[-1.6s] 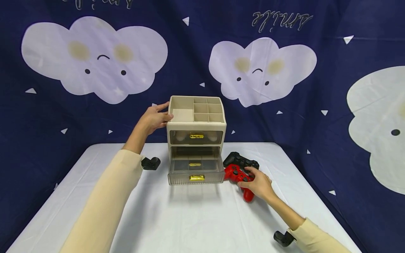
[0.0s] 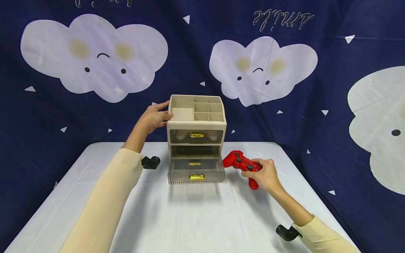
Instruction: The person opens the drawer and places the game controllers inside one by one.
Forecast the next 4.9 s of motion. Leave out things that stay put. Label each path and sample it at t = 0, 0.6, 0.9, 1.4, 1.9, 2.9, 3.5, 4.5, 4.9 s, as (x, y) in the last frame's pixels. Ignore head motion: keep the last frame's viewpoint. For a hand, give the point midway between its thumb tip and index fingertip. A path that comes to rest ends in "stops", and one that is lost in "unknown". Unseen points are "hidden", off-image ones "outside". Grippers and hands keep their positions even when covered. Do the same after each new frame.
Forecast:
red game controller: (244, 164) (244, 152) (234, 151) (211, 152) (201, 156) (197, 157) (198, 157) (197, 163) (198, 162)
right hand: (246, 167) (248, 155) (237, 154) (215, 156) (205, 158) (200, 159) (201, 161) (200, 164) (199, 164)

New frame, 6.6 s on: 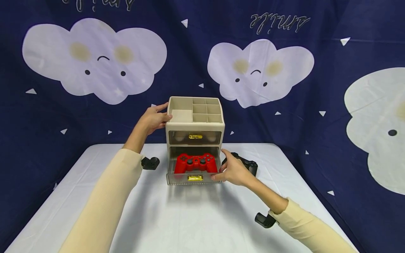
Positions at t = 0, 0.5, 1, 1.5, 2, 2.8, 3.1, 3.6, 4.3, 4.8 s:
translucent drawer with gold handle: (195, 178) (193, 173) (194, 167) (193, 164) (195, 159) (195, 153) stops
right hand: (217, 163) (215, 159) (215, 154) (214, 153) stops

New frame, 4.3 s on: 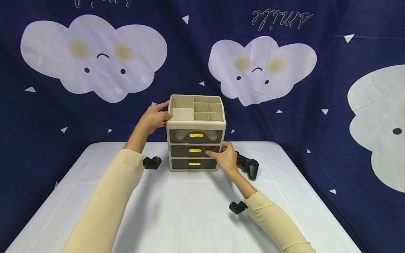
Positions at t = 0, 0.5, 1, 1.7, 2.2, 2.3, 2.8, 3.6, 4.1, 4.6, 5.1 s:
translucent drawer with gold handle: (194, 164) (194, 164) (194, 164) (194, 164) (194, 164) (194, 164) (194, 164) (194, 163) (194, 168) (194, 176) (194, 184)
right hand: (213, 149) (214, 149) (218, 155) (212, 161) (203, 164) (202, 164) (199, 165) (198, 164) (199, 168) (199, 177) (198, 185)

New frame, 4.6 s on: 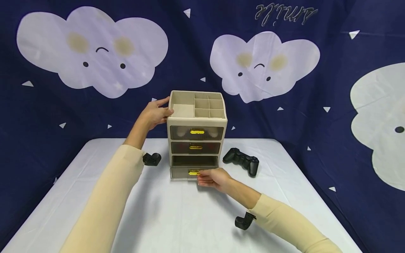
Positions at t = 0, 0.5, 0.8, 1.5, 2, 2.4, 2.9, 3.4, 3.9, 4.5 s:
translucent drawer with gold handle: (194, 173) (195, 181) (195, 183) stops
right hand: (199, 174) (199, 182) (200, 184) (200, 186) (203, 183) (214, 162) (230, 149) (247, 146) (252, 149) (253, 154)

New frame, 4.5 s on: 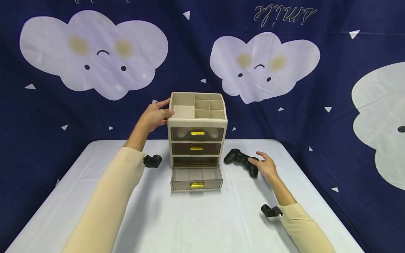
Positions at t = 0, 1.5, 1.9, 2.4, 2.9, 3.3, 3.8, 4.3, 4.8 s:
black game controller: (242, 159) (242, 159) (243, 158) (245, 156) (237, 158) (228, 160) (220, 162) (214, 164) (205, 164)
right hand: (254, 155) (248, 161) (250, 160) (251, 157) (243, 159) (234, 162) (226, 163) (220, 165) (210, 164)

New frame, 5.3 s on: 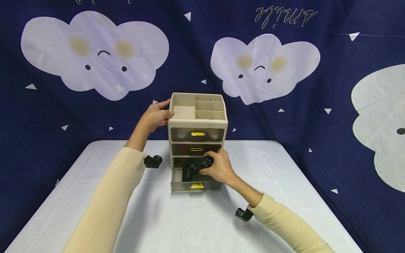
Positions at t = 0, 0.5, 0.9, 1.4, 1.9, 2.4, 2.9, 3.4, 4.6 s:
right hand: (202, 165) (198, 167) (198, 168) (197, 170) (198, 171) (199, 171) (199, 169) (206, 167) (215, 170)

